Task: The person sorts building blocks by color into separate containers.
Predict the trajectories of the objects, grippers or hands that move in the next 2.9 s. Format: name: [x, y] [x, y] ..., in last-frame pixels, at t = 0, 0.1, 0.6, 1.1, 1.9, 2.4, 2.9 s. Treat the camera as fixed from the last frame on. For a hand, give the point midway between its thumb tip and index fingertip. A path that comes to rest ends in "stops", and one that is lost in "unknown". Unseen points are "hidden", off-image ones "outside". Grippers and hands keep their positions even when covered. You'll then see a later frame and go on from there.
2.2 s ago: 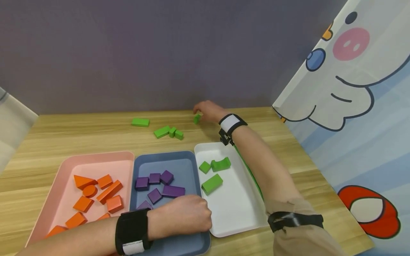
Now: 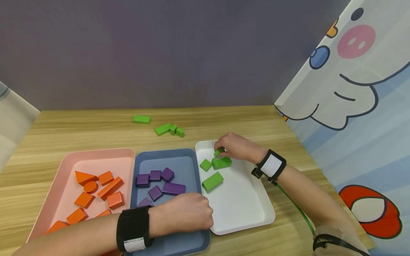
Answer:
right hand: [220, 157] [220, 158] [219, 158] [210, 145] [183, 130] [181, 135] [184, 134]

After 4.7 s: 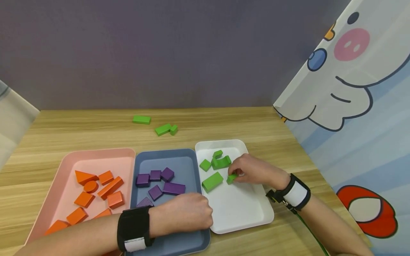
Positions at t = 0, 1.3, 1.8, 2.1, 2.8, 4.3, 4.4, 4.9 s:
small green block: [174, 129] [174, 129] [174, 129] [174, 133] [173, 129] [234, 152] stops
left hand: [204, 223] [203, 223] [212, 230] [212, 230] [202, 221] stops
right hand: [234, 181] [195, 142] [177, 134] [175, 133] [174, 132] [234, 156] stops

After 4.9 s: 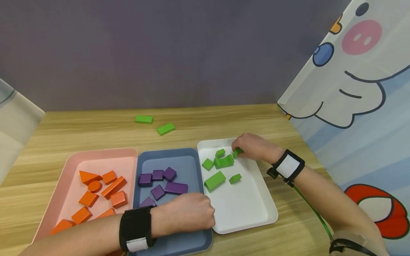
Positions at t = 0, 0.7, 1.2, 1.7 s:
right hand: [239, 157] [241, 158] [220, 142] [176, 128]

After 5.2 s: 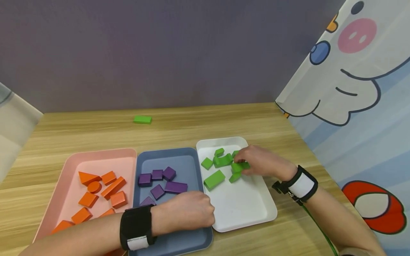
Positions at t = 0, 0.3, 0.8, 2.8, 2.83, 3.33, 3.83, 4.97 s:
flat green rectangular block: [143, 119] [143, 119] [143, 119] [143, 119] [143, 119] [139, 118] [139, 120] [153, 122]
right hand: [241, 171] [242, 170] [243, 173] [152, 118] [151, 118] [138, 121] [142, 124] [159, 123]

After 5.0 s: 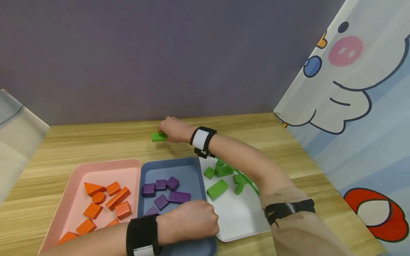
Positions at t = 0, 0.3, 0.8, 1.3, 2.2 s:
flat green rectangular block: [160, 137] [181, 144] [219, 177] [234, 205] hidden
right hand: [165, 138] [184, 147] [224, 180] [239, 207] unknown

